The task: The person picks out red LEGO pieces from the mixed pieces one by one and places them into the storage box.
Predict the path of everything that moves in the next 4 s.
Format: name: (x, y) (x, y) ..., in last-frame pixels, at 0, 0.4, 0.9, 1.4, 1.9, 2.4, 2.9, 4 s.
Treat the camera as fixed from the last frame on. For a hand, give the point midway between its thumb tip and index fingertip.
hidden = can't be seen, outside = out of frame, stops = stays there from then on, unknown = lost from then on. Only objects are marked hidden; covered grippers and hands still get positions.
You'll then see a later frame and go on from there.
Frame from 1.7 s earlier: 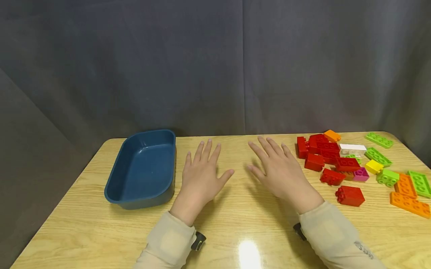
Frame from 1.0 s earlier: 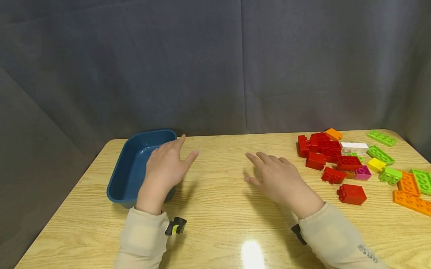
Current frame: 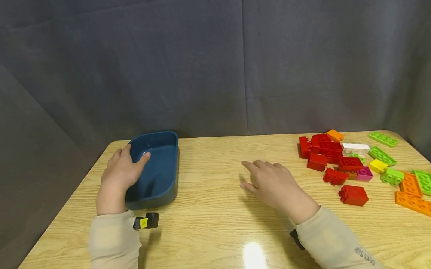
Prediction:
blue plastic storage box: (147, 170) (147, 170) (150, 170) (159, 168) (185, 161) (201, 162) (219, 164) (233, 168)
left hand: (146, 148) (138, 158) (131, 162) (138, 163) (163, 164) (178, 166) (193, 166) (205, 169)
right hand: (241, 172) (243, 172) (245, 172) (245, 173) (250, 173) (250, 171) (255, 168) (297, 159)

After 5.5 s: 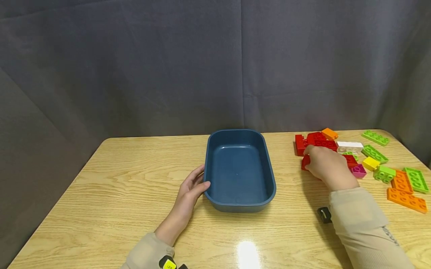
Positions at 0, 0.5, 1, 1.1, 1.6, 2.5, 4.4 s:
red square LEGO block: (310, 161) (305, 158) (292, 151) (289, 150) (275, 148) (254, 163) (248, 174)
right hand: (301, 160) (297, 157) (286, 148) (283, 146) (268, 144) (248, 161) (244, 163)

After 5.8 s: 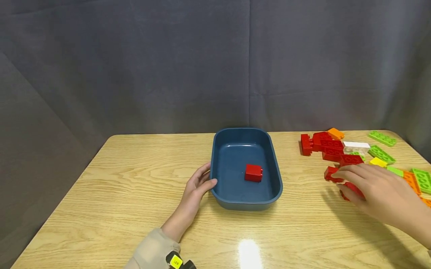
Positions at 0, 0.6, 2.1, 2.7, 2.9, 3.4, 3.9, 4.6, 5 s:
red square LEGO block: (352, 191) (354, 192) (346, 181) (318, 166) (307, 158) (294, 154) (276, 150) (258, 159) (257, 164)
right hand: (329, 181) (336, 187) (328, 179) (302, 164) (296, 158) (284, 153) (268, 148) (251, 158) (251, 163)

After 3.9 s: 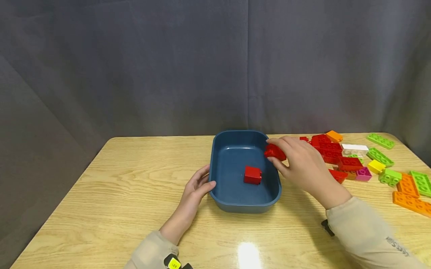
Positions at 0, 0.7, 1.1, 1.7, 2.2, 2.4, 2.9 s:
red square LEGO block: (275, 152) (257, 161) (255, 166) (259, 164) stops
right hand: (266, 151) (250, 160) (250, 165) (253, 162) (260, 156) (267, 153) (285, 146)

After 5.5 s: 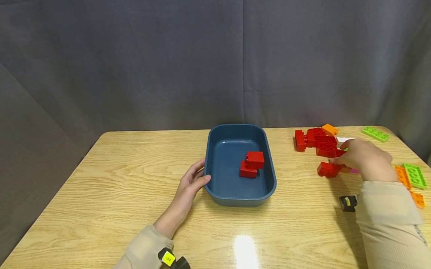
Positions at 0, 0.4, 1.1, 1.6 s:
red rectangular LEGO brick: (341, 154) (341, 153) (333, 139) (319, 138)
right hand: (330, 156) (331, 157) (325, 143) (309, 139)

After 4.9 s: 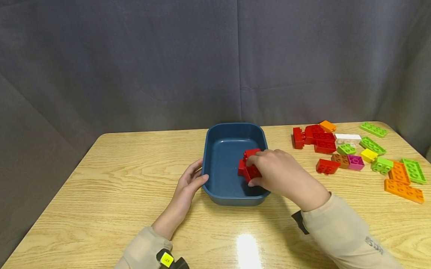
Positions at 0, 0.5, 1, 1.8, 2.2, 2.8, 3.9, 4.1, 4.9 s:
red rectangular LEGO brick: (253, 173) (254, 177) (253, 186) stops
right hand: (248, 175) (250, 175) (251, 168) (269, 160) (280, 154) (290, 154) (311, 160) (312, 160) (311, 167)

